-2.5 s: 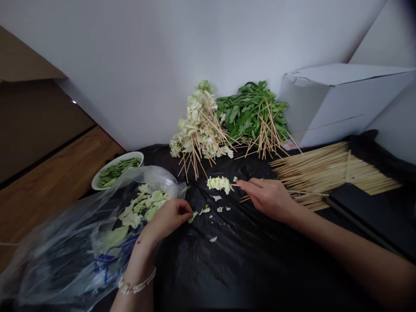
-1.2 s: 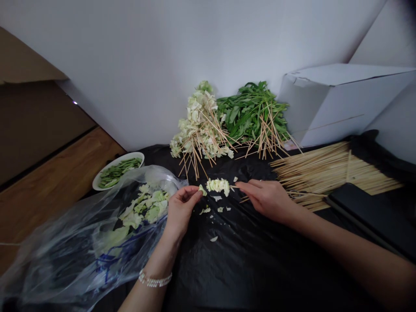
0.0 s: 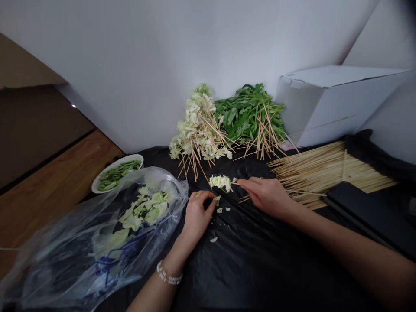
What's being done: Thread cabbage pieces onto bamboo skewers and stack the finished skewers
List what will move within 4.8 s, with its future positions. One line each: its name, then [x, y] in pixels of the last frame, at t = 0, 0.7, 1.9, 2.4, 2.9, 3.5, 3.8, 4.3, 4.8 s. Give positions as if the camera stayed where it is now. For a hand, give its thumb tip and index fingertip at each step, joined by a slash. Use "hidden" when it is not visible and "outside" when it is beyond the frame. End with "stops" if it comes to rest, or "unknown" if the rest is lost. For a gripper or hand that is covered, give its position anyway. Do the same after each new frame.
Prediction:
bamboo skewer loaded with cabbage: [227, 183] [222, 191] [222, 192] [223, 193] [224, 195] [225, 196] [226, 197] [226, 161] [316, 96]
small cabbage scrap: [217, 199] [200, 188] hidden hidden hidden hidden hidden hidden hidden
left hand: [215, 200]/[216, 199] [203, 192]/[200, 187] [207, 194]/[205, 187] [208, 195]/[207, 188] [209, 196]/[209, 189] [210, 197]/[211, 190] [211, 197]/[211, 190] [205, 193]/[197, 180] [237, 234]/[242, 231]
right hand: [245, 187]/[237, 182] [241, 195]/[233, 192] [242, 197]/[235, 197] [241, 197]/[236, 200] [241, 199]/[238, 203] [241, 201]/[238, 206] [239, 202]/[236, 208] [258, 168]/[253, 170] [313, 126]/[306, 124]

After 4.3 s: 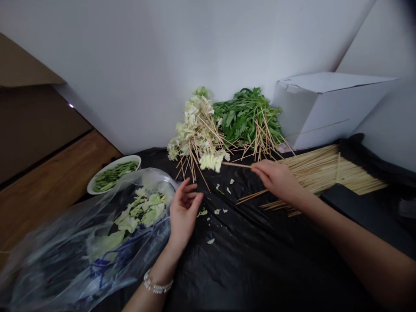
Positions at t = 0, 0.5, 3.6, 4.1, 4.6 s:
bamboo skewer loaded with cabbage: [224, 163] [310, 101] hidden hidden hidden
clear plastic bag with blue print: [96, 246] [96, 246] [96, 246] [79, 272] [111, 283]
left hand: [202, 194]/[195, 181] [234, 235]/[239, 233] [148, 189]/[166, 196] [157, 249]/[169, 239] [103, 282]/[104, 257]
right hand: [255, 170]/[250, 172] [307, 129]/[301, 128] unknown

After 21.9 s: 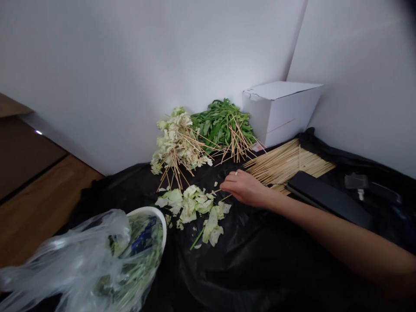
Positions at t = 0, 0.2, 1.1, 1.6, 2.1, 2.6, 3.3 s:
bare bamboo skewer: [240, 188] [241, 187] [253, 185] [249, 188] [255, 187] [253, 187] [251, 193]
large pale cabbage piece: hidden hidden [203, 207] [203, 208] [202, 209] [202, 208] [194, 205]
right hand: [227, 189]/[226, 192] [228, 186]/[220, 185] [230, 190]/[219, 184] [228, 192]/[218, 188] [231, 191]/[222, 188] [229, 193]/[219, 188] [228, 200]/[215, 197]

